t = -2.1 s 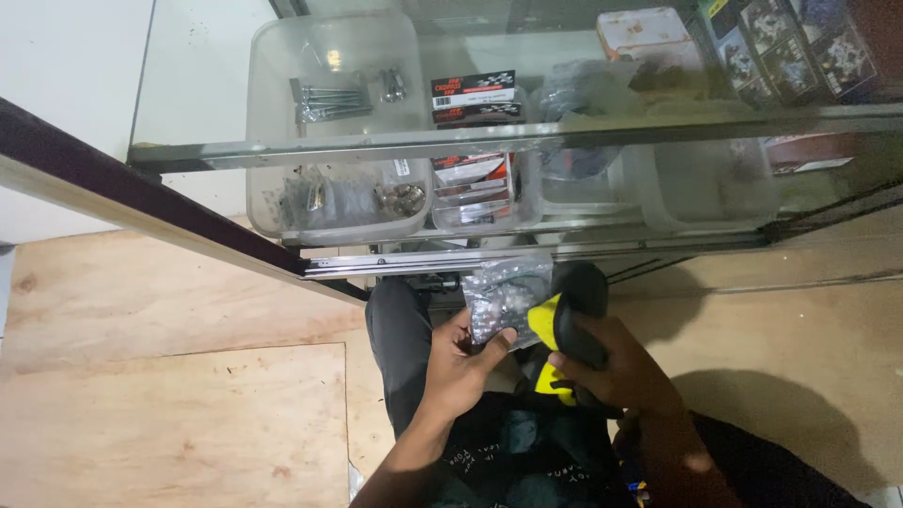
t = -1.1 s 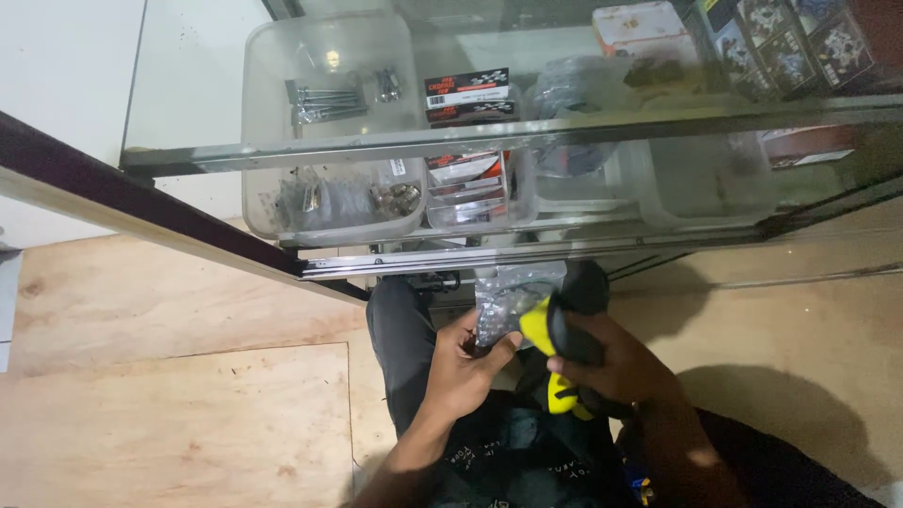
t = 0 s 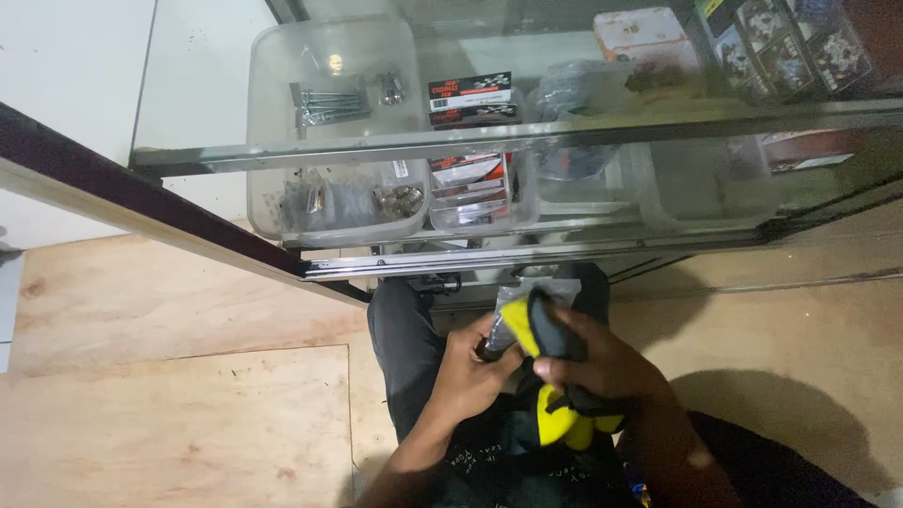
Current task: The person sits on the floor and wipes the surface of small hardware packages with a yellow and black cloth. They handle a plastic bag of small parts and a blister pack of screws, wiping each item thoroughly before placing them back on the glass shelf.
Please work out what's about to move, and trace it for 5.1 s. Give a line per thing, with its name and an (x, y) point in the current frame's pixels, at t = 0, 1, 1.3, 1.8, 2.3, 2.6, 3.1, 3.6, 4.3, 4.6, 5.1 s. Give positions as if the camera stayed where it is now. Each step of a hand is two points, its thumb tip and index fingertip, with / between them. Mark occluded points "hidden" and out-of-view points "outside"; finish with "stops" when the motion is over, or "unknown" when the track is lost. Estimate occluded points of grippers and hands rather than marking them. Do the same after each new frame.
yellow and black cloth: (550, 360) (570, 359) (568, 357) (571, 339) (569, 337) (569, 333) (559, 345) (566, 327) (606, 338) (578, 371) (629, 318)
plastic bag of small parts: (519, 310) (509, 300) (506, 295) (503, 291) (490, 287) (504, 296) (506, 300) (508, 292) (544, 341) (530, 330) (572, 308)
left hand: (521, 353)/(529, 333) (509, 332)/(503, 298) (506, 323)/(499, 294) (516, 323)/(509, 299) (504, 318)/(495, 294) (506, 332)/(507, 305) (506, 330)/(512, 303) (504, 326)/(506, 305) (519, 339)/(518, 331) (520, 320)/(525, 334) (573, 325)/(580, 299)
right hand: (546, 373)/(527, 329) (559, 390)/(565, 354) (558, 386)/(568, 362) (551, 346)/(557, 337) (545, 340)/(555, 341) (561, 343)/(552, 316) (555, 366)/(552, 349) (564, 347)/(551, 316) (617, 311)/(591, 301) (591, 402)/(567, 368) (592, 345)/(607, 310)

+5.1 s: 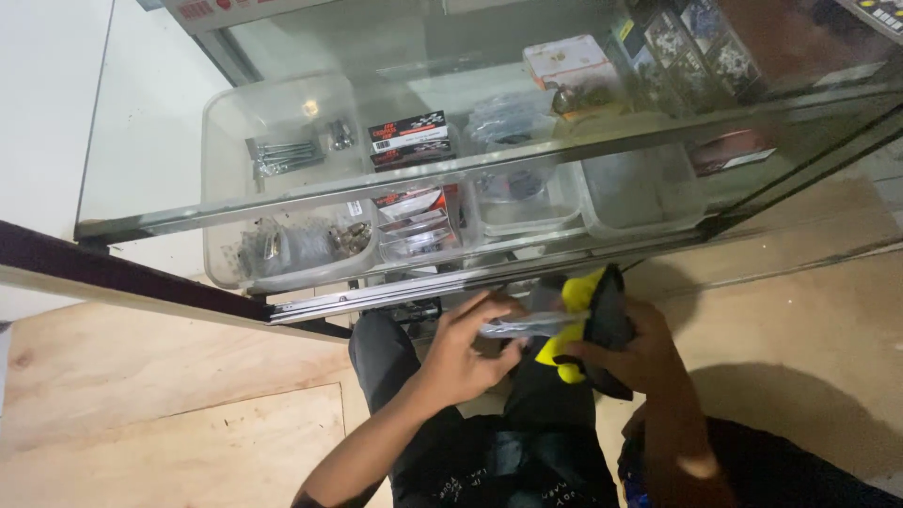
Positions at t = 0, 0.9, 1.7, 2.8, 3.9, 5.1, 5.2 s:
yellow and black cloth: (593, 329) (628, 301) (614, 314) (621, 331) (589, 360) (600, 369) (595, 368)
plastic bag of small parts: (525, 325) (559, 205) (542, 193) (521, 204) stops
pack of long screws: (285, 155) (285, 155) (285, 155) (285, 155) (292, 172) (278, 191) (279, 196)
left hand: (526, 341)/(528, 315) (516, 221)/(538, 204) (514, 185)/(532, 164) (470, 287)/(464, 253) (313, 150)/(312, 154) (300, 184)/(301, 188) (300, 193)/(302, 193)
right hand: (559, 359)/(572, 323) (600, 292)/(620, 272) (597, 301)/(603, 291) (617, 325)/(628, 309) (577, 352)/(578, 338) (593, 362)/(594, 335) (589, 364)/(588, 340)

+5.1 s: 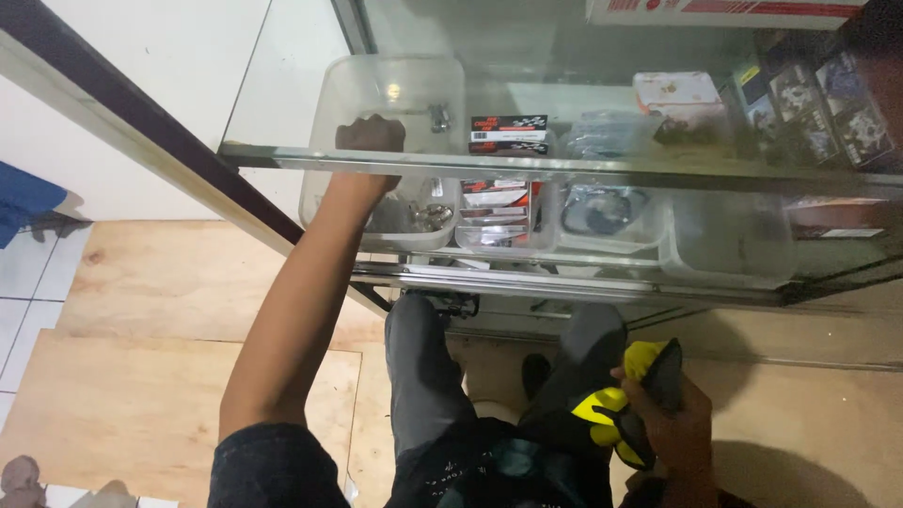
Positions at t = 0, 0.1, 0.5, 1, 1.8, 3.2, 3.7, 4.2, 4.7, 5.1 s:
yellow and black cloth: (634, 398) (629, 396) (616, 396) (578, 370) (576, 360) (592, 371) (600, 373) (589, 383) (592, 385) (586, 378)
pack of long screws: (370, 150) (371, 154) (397, 196) (449, 282) (539, 326) (543, 347) (539, 350) (552, 360) (554, 361) (555, 351)
left hand: (387, 149)/(386, 153) (386, 157)/(387, 158) (393, 204)/(399, 173) (447, 300)/(434, 292) (523, 357)/(540, 311) (549, 360)/(535, 329) (538, 347)/(523, 321) (551, 375)/(546, 343) (543, 362)/(547, 318) (541, 360)/(547, 344)
right hand: (628, 389)/(635, 363) (623, 390)/(627, 367) (607, 390)/(605, 372) (567, 381)/(568, 346) (564, 336)/(592, 310) (563, 353)/(582, 350) (570, 365)/(591, 349) (554, 368)/(578, 360) (548, 378)/(574, 369) (577, 367)/(584, 356)

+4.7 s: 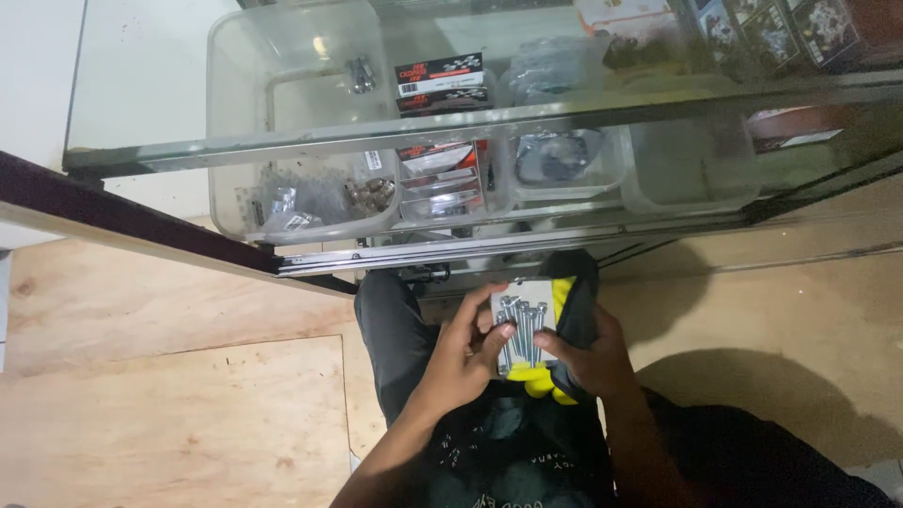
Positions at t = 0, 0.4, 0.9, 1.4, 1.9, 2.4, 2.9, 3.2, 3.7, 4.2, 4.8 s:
yellow and black cloth: (567, 339) (561, 331) (566, 332) (573, 330) (572, 325) (592, 320) (558, 335) (553, 333) (514, 362) (537, 331) (561, 343)
pack of long screws: (523, 326) (525, 313) (529, 318) (521, 320) (519, 324) (502, 307) (495, 302) (493, 297) (483, 289) (481, 293) (506, 315)
left hand: (512, 330)/(509, 282) (511, 326)/(516, 307) (513, 341)/(519, 328) (524, 350)/(527, 309) (516, 334)/(518, 293) (517, 324)/(512, 299) (510, 307)/(515, 297) (502, 306)/(508, 293) (493, 307)/(503, 276) (489, 308)/(491, 293) (481, 295)/(512, 299)
right hand: (522, 339)/(548, 325) (551, 322)/(556, 309) (557, 335)/(560, 320) (558, 335)/(562, 318) (563, 349)/(575, 326) (564, 321)/(574, 311) (555, 365)/(556, 359) (544, 357)/(552, 358) (509, 388)/(511, 384) (524, 340)/(536, 341) (568, 365)/(552, 341)

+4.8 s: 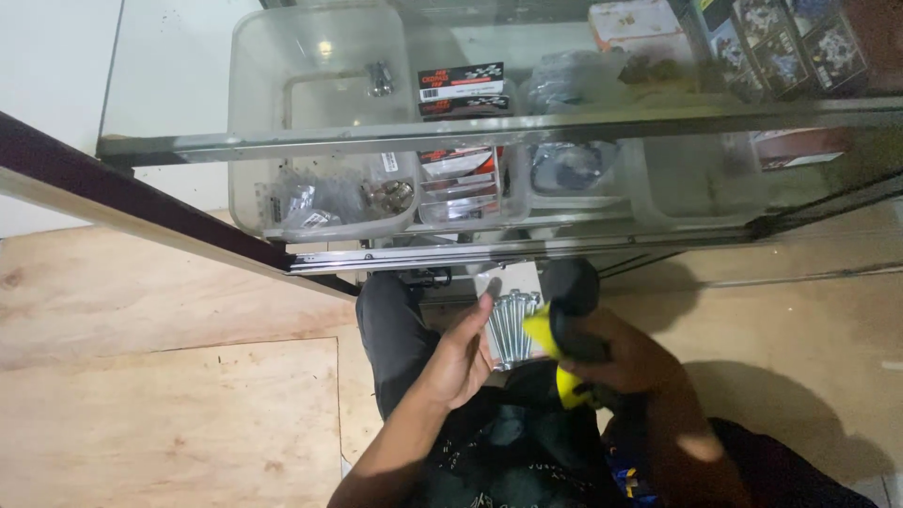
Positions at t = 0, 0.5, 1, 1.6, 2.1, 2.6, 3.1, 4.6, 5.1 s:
yellow and black cloth: (562, 347) (569, 361) (565, 325) (553, 342) (548, 357) (567, 331) (567, 333) (586, 335) (569, 356)
pack of long screws: (511, 317) (514, 328) (517, 328) (522, 329) (529, 342) (529, 350) (529, 351) (521, 334) (517, 326)
left hand: (487, 296)/(517, 302) (465, 290)/(534, 304) (465, 292)/(533, 301) (470, 290)/(541, 304) (482, 297)/(549, 306) (531, 361)/(550, 325) (528, 363)/(547, 328) (520, 342)/(537, 312) (515, 325)/(529, 306)
right hand: (568, 369)/(553, 345) (581, 383)/(562, 355) (558, 343)/(568, 347) (554, 367)/(568, 360) (552, 387)/(546, 374) (569, 365)/(552, 334) (569, 367)/(554, 337) (576, 356)/(598, 361) (571, 377)/(575, 379)

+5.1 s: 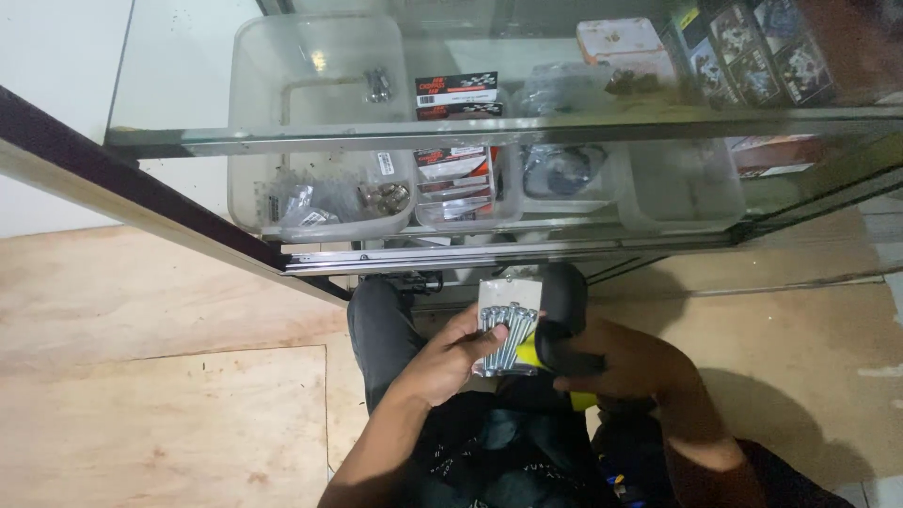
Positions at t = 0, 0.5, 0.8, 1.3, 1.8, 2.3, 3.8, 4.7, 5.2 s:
yellow and black cloth: (559, 356) (539, 356) (529, 369) (571, 329) (531, 346) (523, 349) (506, 349) (528, 334) (544, 344)
pack of long screws: (508, 327) (505, 319) (507, 314) (491, 312) (491, 306) (491, 305) (463, 296) (470, 300) (494, 317)
left hand: (506, 326)/(520, 308) (485, 297)/(512, 295) (485, 294)/(515, 295) (511, 315)/(510, 290) (494, 315)/(497, 299) (493, 317)/(496, 305) (468, 297)/(480, 271) (475, 302)/(485, 276) (507, 310)/(512, 293)
right hand: (561, 376)/(564, 378) (551, 393)/(535, 366) (539, 398)/(521, 370) (562, 346)/(570, 350) (513, 350)/(517, 329) (512, 355)/(501, 327) (489, 374)/(495, 368) (507, 355)/(515, 338) (509, 322)/(529, 319)

